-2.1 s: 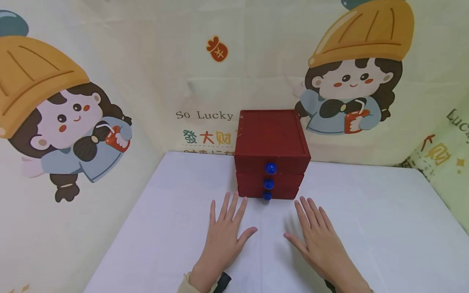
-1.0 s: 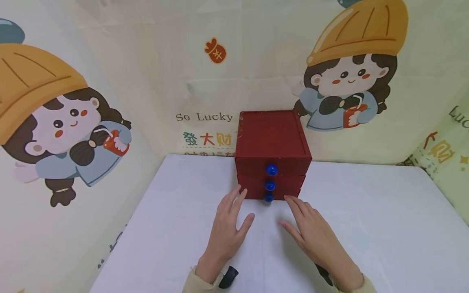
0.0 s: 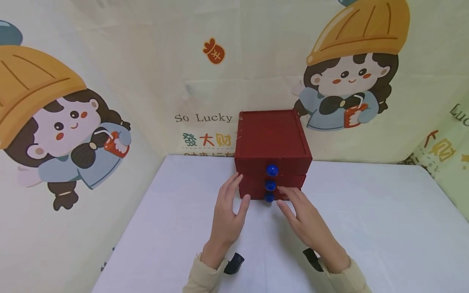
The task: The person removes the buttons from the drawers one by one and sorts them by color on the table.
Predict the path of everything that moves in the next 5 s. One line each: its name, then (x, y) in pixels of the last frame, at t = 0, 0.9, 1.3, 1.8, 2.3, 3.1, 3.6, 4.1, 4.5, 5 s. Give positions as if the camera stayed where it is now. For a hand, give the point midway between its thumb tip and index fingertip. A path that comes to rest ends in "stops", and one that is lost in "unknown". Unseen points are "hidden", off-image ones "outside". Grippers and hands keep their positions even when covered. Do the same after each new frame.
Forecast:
left hand: (245, 187) (238, 169) (237, 161) (238, 152) stops
right hand: (277, 198) (273, 191) (271, 187) (269, 182) (268, 176) (268, 173) stops

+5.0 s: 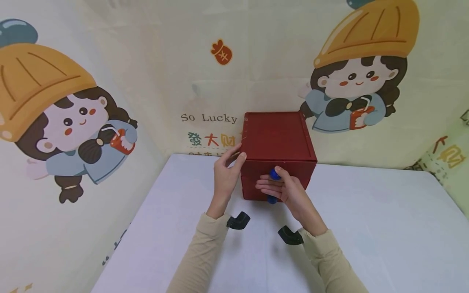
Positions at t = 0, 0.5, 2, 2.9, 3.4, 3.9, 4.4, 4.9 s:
red drawer with blue knob: (278, 170) (278, 173) (278, 176) (278, 179) (278, 181) (279, 183) (279, 185) (280, 186)
right hand: (269, 173) (269, 176) (268, 182) (269, 186) (268, 188) (269, 191) (269, 193) (270, 196)

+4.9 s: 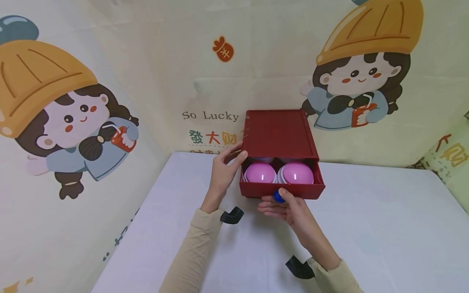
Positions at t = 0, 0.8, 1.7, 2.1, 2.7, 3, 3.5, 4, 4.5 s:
red drawer with blue knob: (281, 184) (282, 187) (283, 190) (282, 192) (282, 193) (282, 194) stops
right hand: (272, 194) (272, 198) (273, 206) (273, 208) (273, 211) (273, 213) (273, 216) (273, 218) (274, 221)

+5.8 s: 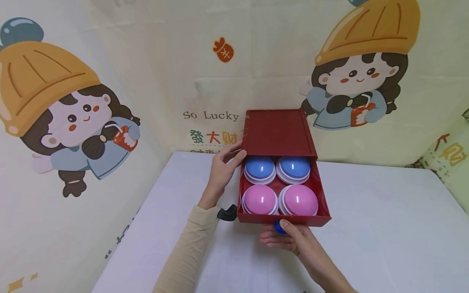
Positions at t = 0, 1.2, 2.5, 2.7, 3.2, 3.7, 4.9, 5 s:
right hand: (272, 225) (271, 229) (271, 232) (271, 232) (278, 231) (288, 230) (302, 231) (301, 231)

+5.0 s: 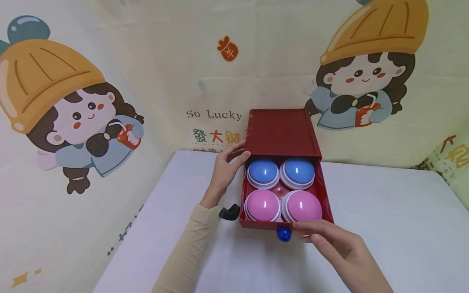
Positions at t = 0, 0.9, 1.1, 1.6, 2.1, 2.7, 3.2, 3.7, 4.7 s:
right hand: (305, 231) (302, 215) (301, 210) (298, 204) (297, 202) (297, 205) (298, 206) (298, 210) (300, 215)

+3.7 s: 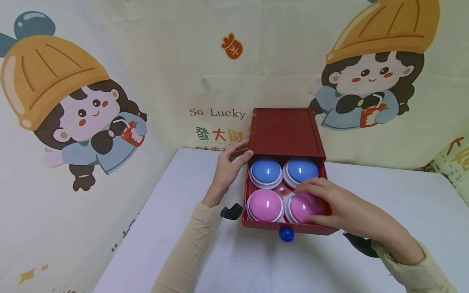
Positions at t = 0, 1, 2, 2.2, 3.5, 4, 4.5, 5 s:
pink button with white base: (306, 208) (305, 208) (304, 203) (305, 201) (317, 190) (324, 185) (332, 180) (342, 175)
right hand: (301, 211) (303, 216) (302, 212) (302, 210) (317, 199) (323, 195) (333, 189) (342, 183)

